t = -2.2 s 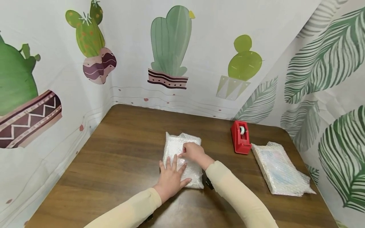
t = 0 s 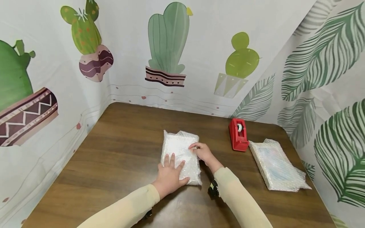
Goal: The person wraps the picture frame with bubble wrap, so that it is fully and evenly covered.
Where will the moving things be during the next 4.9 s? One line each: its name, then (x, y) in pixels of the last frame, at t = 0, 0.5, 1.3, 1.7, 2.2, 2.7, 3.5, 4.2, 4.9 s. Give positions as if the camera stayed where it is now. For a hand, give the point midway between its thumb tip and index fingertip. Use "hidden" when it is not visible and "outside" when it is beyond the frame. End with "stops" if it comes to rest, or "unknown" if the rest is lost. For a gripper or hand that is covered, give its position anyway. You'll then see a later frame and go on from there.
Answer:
white bubble-wrapped picture frame: (181, 158) (181, 158) (180, 157) (180, 157) (181, 158) (189, 146) (223, 128) (279, 133) (291, 147)
left hand: (187, 171) (185, 170) (164, 166) (165, 167) (166, 169) (173, 157) (206, 139) (263, 146) (278, 166)
right hand: (192, 150) (193, 162) (195, 165) (195, 165) (196, 165) (205, 153) (242, 134) (305, 144) (321, 158)

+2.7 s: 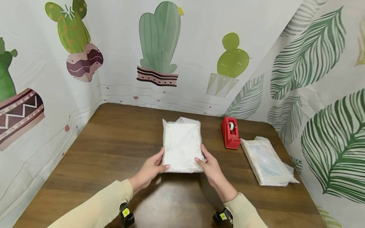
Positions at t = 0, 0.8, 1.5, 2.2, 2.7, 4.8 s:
white bubble-wrapped picture frame: (182, 146) (215, 127) (269, 131) (281, 144) (279, 147) (269, 156)
left hand: (167, 158) (200, 139) (254, 143) (269, 162) (271, 171) (269, 185)
right hand: (199, 152) (234, 133) (293, 140) (308, 153) (305, 156) unknown

